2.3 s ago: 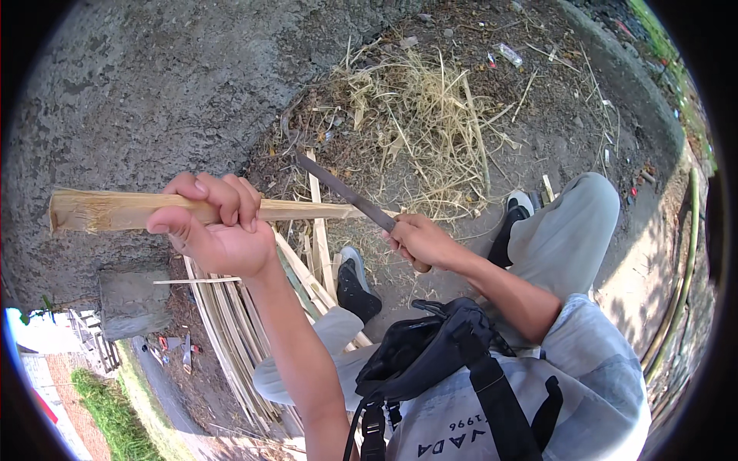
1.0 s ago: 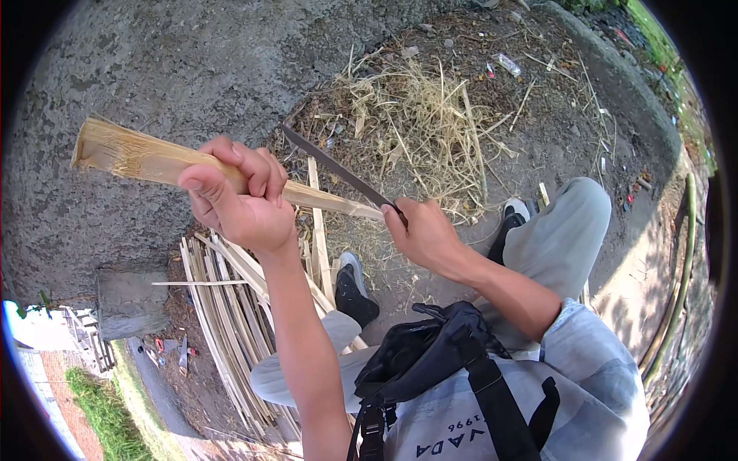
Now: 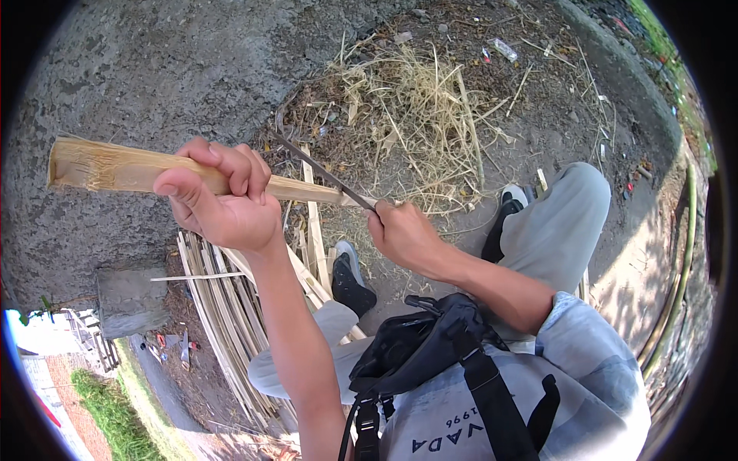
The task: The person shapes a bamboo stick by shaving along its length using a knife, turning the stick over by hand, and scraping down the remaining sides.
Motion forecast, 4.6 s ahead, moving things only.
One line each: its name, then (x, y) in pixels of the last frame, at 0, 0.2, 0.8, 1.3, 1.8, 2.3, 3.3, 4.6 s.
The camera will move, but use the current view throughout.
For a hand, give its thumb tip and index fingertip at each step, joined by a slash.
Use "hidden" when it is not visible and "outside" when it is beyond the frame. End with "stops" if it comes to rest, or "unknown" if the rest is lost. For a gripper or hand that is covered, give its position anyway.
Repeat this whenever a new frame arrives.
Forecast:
long flat bamboo strip: (274, 187) (271, 192) (264, 200) (264, 223) (260, 234) (263, 235) (264, 237) (267, 229)
long dark-bladed knife: (332, 180) (322, 180) (341, 193) (348, 207) (368, 224) (377, 215) (358, 224) (388, 221)
left hand: (148, 188)/(214, 151) (143, 201)/(207, 160) (138, 218)/(192, 178) (118, 264)/(162, 222) (121, 274)/(154, 241) (130, 280)/(168, 246) (122, 281)/(157, 248) (120, 269)/(160, 236)
right hand: (373, 214)/(384, 221) (366, 213)/(379, 219) (377, 221)/(388, 228) (378, 233)/(385, 236) (391, 240)/(397, 243) (392, 228)/(403, 237) (382, 241)/(388, 244) (407, 245)/(411, 246)

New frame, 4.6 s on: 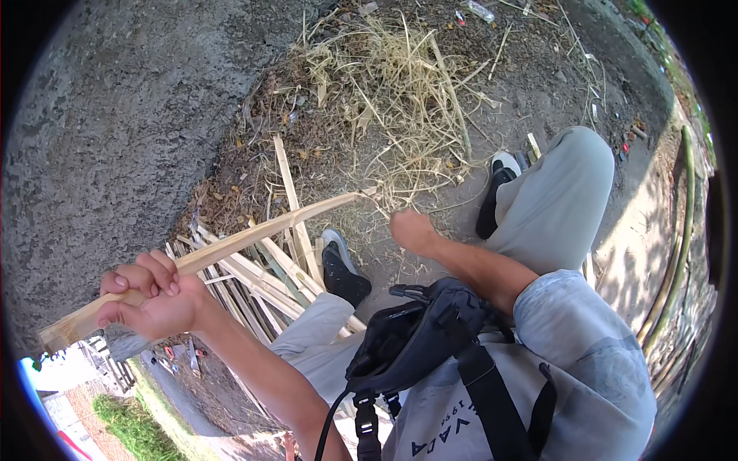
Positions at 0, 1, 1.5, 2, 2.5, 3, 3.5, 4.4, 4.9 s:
long flat bamboo strip: (231, 244) (210, 258) (226, 260) (233, 266) (243, 263) (230, 268) (226, 268) (221, 272) (218, 269)
long dark-bladed knife: (374, 202) (391, 197) (359, 204) (342, 208) (363, 197) (344, 210) (390, 207) (372, 201) (360, 204)
left hand: (93, 319)/(121, 276) (97, 309)/(120, 275) (106, 312)/(139, 296) (108, 328)/(148, 327) (118, 327)/(152, 330) (108, 325)/(145, 327) (112, 317)/(148, 315) (111, 316)/(149, 317) (108, 308)/(146, 310)
right hand: (397, 225)/(402, 226) (404, 215)/(410, 220) (372, 220)/(386, 230) (363, 215)/(376, 229) (378, 208)/(390, 217) (369, 219)/(382, 225) (397, 215)/(408, 225) (388, 216)/(401, 222) (386, 220)/(396, 225)

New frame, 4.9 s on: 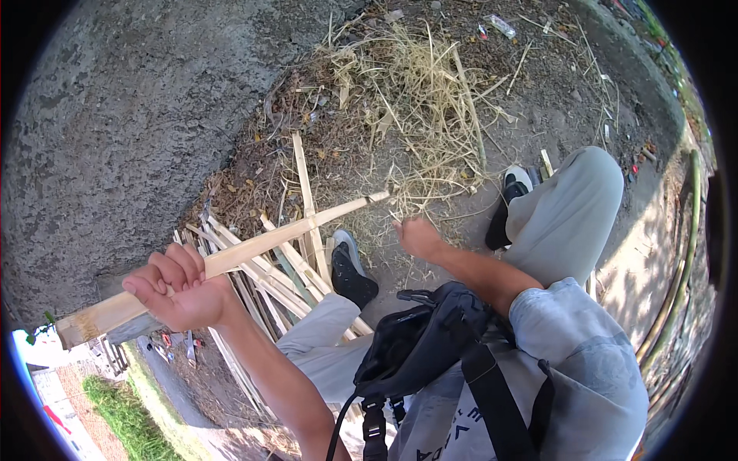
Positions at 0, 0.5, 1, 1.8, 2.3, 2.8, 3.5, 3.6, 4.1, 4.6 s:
long flat bamboo strip: (240, 254) (242, 249) (237, 295) (221, 318) (231, 340) (249, 335) (244, 336) (246, 334) (237, 339) (239, 259)
long dark-bladed knife: (376, 206) (385, 201) (383, 189) (396, 230) (439, 99) (439, 191) (429, 81) (428, 114) (452, 136) (430, 158)
pile of bamboo shavings: (409, 96) (409, 96) (409, 96) (409, 96) (412, 104) (416, 103) (407, 61) (407, 75) (418, 77) (418, 77)
left hand: (121, 282)/(161, 288) (123, 276)/(164, 282) (117, 336)/(147, 339) outside outside outside outside outside (127, 401)/(153, 398) (120, 260)/(155, 276)
right hand: (400, 224)/(409, 230) (399, 218)/(411, 228) (399, 206)/(412, 219) (412, 235)/(423, 235) (452, 105)/(465, 116) (468, 180)/(476, 179) (450, 87)/(453, 88) (458, 109)/(466, 115) (459, 148)/(466, 145) (435, 181)/(444, 186)

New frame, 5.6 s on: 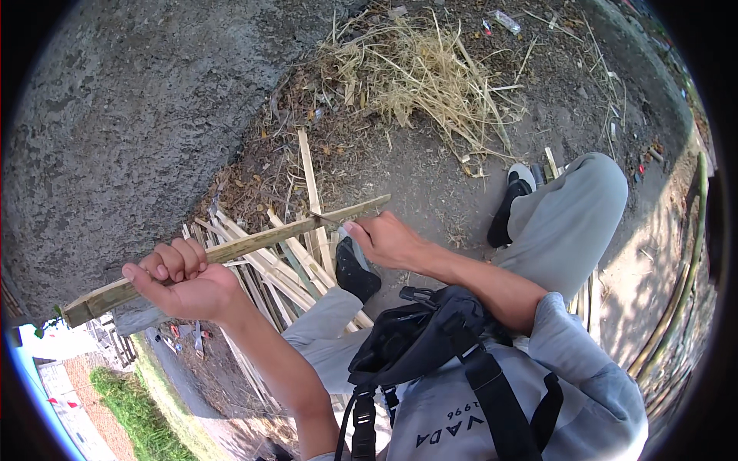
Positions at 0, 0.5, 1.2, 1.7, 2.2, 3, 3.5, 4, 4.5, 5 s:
long flat bamboo strip: (236, 248) (245, 263) (247, 270) (258, 270) stops
long dark-bladed knife: (326, 219) (355, 219) (339, 225) (379, 214) (390, 212) (362, 222) (363, 221) (394, 210) (357, 224) (360, 223)
left hand: (121, 266)/(164, 275) (127, 298)/(166, 309) (136, 306)/(169, 323) (149, 325)/(179, 330) (161, 322)/(181, 329) (177, 330)/(186, 328) (180, 330)/(184, 330) (184, 328)/(186, 328) (188, 336)/(189, 333) (188, 329)/(188, 326)
right hand: (354, 220)/(368, 234) (376, 226)/(386, 241) (364, 235)/(375, 245) (392, 226)/(401, 236) (405, 226)/(415, 233) (388, 232)/(396, 241) (383, 235)/(391, 243) (406, 224)/(417, 238) (384, 231)/(392, 243) (383, 235)/(388, 244)

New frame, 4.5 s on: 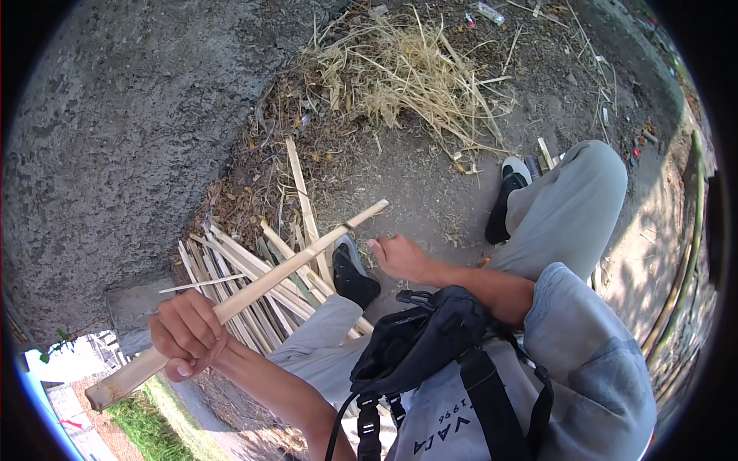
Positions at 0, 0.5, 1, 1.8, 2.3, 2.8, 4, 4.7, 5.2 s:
long flat bamboo strip: (254, 290) (251, 287) (250, 283) (245, 280) (241, 284) (244, 286) (246, 265) (252, 280) (256, 291)
long dark-bladed knife: (352, 229) (354, 228) (396, 213) (397, 211) (367, 222) (387, 213) (383, 204) (346, 203) (364, 208)
left hand: (183, 361)/(185, 355) (183, 354)/(184, 349) (174, 353)/(182, 347) (138, 319)/(169, 335) (144, 325)/(168, 334) (156, 327)/(173, 329) (135, 349)/(183, 298) (144, 370)/(192, 332) (156, 379)/(205, 341)
right hand: (379, 235)/(388, 246) (378, 239)/(385, 247) (400, 230)/(408, 244) (406, 229)/(416, 239) (388, 233)/(399, 244) (402, 234)/(412, 244) (389, 221)/(396, 232) (373, 227)/(383, 246) (387, 224)/(396, 245)

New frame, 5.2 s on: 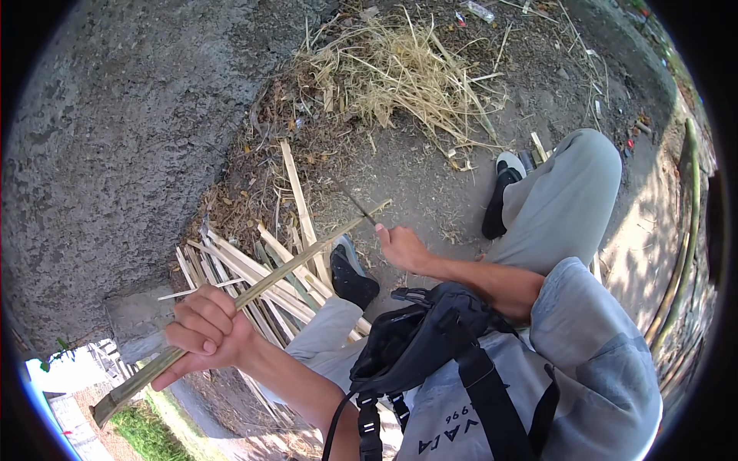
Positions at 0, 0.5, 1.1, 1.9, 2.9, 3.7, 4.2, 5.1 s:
long dark-bladed knife: (360, 207) (316, 222) (380, 204) (330, 217) (362, 213) (358, 201) (357, 211) (365, 215)
left hand: (154, 383)/(203, 343) (150, 387)/(195, 345) (155, 381)/(197, 340) (151, 380)/(190, 336) (158, 394)/(196, 350) (154, 384)/(189, 341) (156, 387)/(191, 343) (163, 398)/(194, 351)
right hand: (383, 223)/(392, 244) (357, 235)/(367, 257) (391, 221)/(399, 239) (350, 228)/(366, 247) (371, 219)/(383, 240) (374, 216)/(385, 234) (369, 223)/(382, 240) (376, 228)/(389, 236)

